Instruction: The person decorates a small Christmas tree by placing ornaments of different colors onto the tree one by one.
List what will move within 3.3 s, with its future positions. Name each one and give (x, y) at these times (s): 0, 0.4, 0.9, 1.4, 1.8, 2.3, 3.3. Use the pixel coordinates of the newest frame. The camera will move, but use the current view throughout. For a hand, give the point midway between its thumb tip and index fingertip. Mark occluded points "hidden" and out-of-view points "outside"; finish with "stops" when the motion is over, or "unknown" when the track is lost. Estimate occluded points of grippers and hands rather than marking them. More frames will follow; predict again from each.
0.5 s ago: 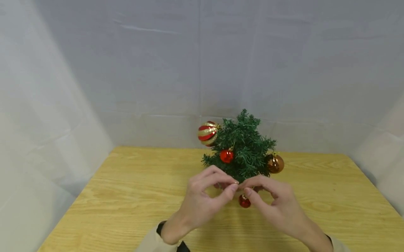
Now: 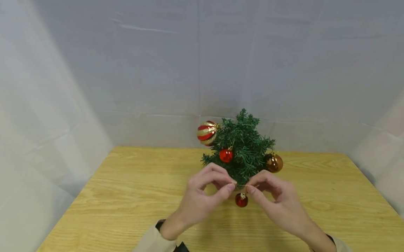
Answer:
small red ball ornament: (242, 200) (245, 199) (245, 195) (245, 192) (244, 195) (242, 197) (242, 200)
left hand: (227, 184) (230, 184) (232, 178) (232, 175) (231, 177) (232, 183) (231, 187)
right hand: (241, 188) (244, 183) (247, 182) (246, 178) (244, 183) (245, 187) (246, 186)

